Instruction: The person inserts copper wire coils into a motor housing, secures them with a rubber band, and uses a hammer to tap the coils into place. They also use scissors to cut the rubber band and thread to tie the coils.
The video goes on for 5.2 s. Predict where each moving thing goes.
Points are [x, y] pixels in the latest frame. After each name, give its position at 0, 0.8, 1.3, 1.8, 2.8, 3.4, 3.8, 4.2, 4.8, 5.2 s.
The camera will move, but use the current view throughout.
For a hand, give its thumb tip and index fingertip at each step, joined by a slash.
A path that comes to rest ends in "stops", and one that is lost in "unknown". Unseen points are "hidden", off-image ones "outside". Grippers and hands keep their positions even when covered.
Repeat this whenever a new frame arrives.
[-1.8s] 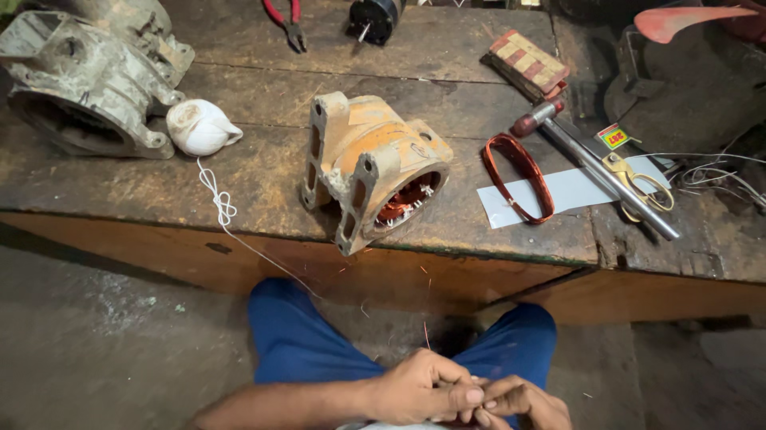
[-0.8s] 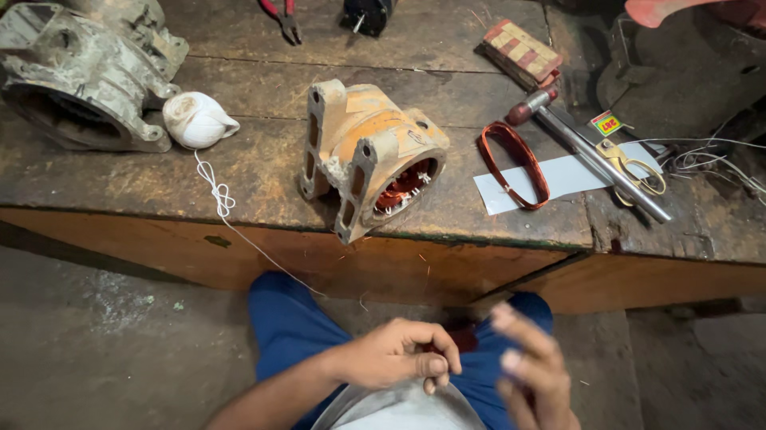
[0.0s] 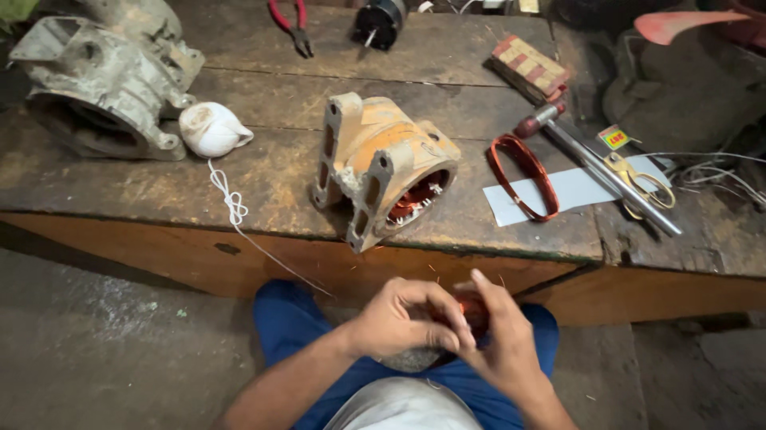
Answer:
copper wire coil: [469, 314] [463, 273] [471, 271] [475, 263] [442, 188] [442, 182] [440, 183] [438, 185] [445, 177] [449, 172]
left hand: [450, 337]/[457, 322] [437, 277]/[453, 255] [448, 279]/[462, 258] [448, 269]/[453, 218] [395, 277]/[394, 262] [376, 124]/[400, 82] [394, 154]/[428, 109] [401, 145]/[428, 102] [389, 122]/[408, 94] [366, 104]/[393, 78]
right hand: [446, 324]/[477, 265] [450, 306]/[452, 287] [447, 293]/[454, 273] [460, 285]/[476, 284] [440, 204]/[462, 211] [446, 215]/[454, 208] [439, 223]/[450, 215] [437, 206]/[435, 186] [434, 187]/[431, 172] [433, 190]/[432, 168]

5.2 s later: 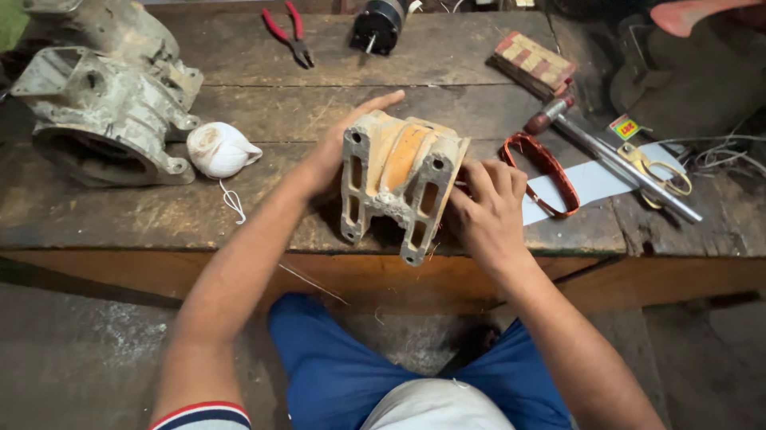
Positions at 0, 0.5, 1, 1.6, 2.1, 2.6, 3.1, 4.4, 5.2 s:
orange motor housing: [402, 177] [395, 177] [396, 175] [393, 177] [388, 174] [395, 178] [392, 175] [387, 142] [387, 142]
copper wire coil: [461, 185] [455, 177] [458, 174] [452, 171] [447, 178] [446, 182] [451, 178] [422, 163] [422, 163]
long white insulation paper strip: [594, 182] [594, 182] [594, 182] [594, 182] [594, 182] [594, 182] [594, 182] [594, 182] [606, 198]
left hand: [374, 124]/[398, 97] [366, 118]/[392, 103] [361, 120]/[378, 110] [353, 123]/[372, 115] [349, 125]/[373, 135] [358, 133]/[374, 139] [349, 135]/[362, 139] [510, 304]/[512, 288] [538, 266]/[541, 227]
right hand: [446, 203]/[444, 182] [446, 200]/[443, 183] [444, 198]/[445, 184] [451, 195]/[443, 175] [454, 202]/[436, 185] [458, 206]/[436, 185] [462, 202]/[446, 186] [527, 209]/[545, 175] [666, 226]/[677, 214]

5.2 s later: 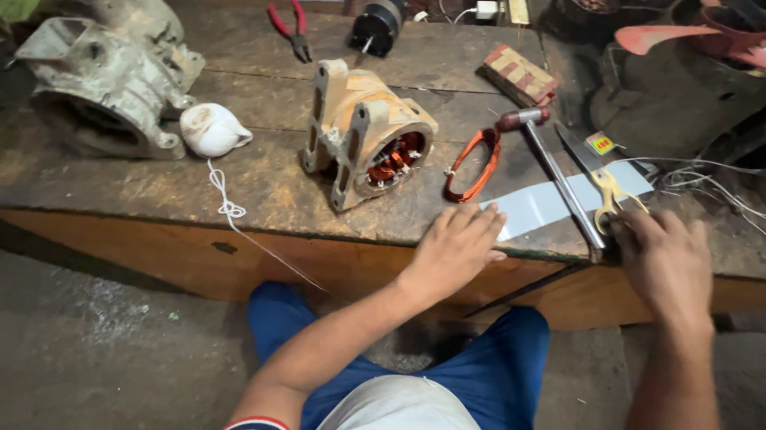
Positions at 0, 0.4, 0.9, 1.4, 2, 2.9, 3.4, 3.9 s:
brass-handled scissors: [604, 183] [669, 271] [507, 318] [504, 270] [529, 266] [534, 220] stops
long white insulation paper strip: [563, 199] [558, 208] [579, 207] [579, 207] [567, 204] stops
small white insulation paper piece: hidden hidden hidden hidden [471, 222] [408, 277] [396, 266] [392, 172]
left hand: [495, 258]/[499, 221] [494, 236]/[503, 223] [508, 208]/[509, 189] [502, 207]/[503, 186] [473, 224]/[480, 192] [398, 274]/[399, 268] [381, 254]/[384, 254] [309, 113]/[307, 97]
right hand: [623, 232]/[634, 222] [655, 314]/[658, 307] [511, 358]/[487, 358] [485, 296]/[492, 314] [518, 308]/[542, 306] [415, 287]/[417, 274] [409, 274]/[411, 258] [400, 189]/[395, 175]

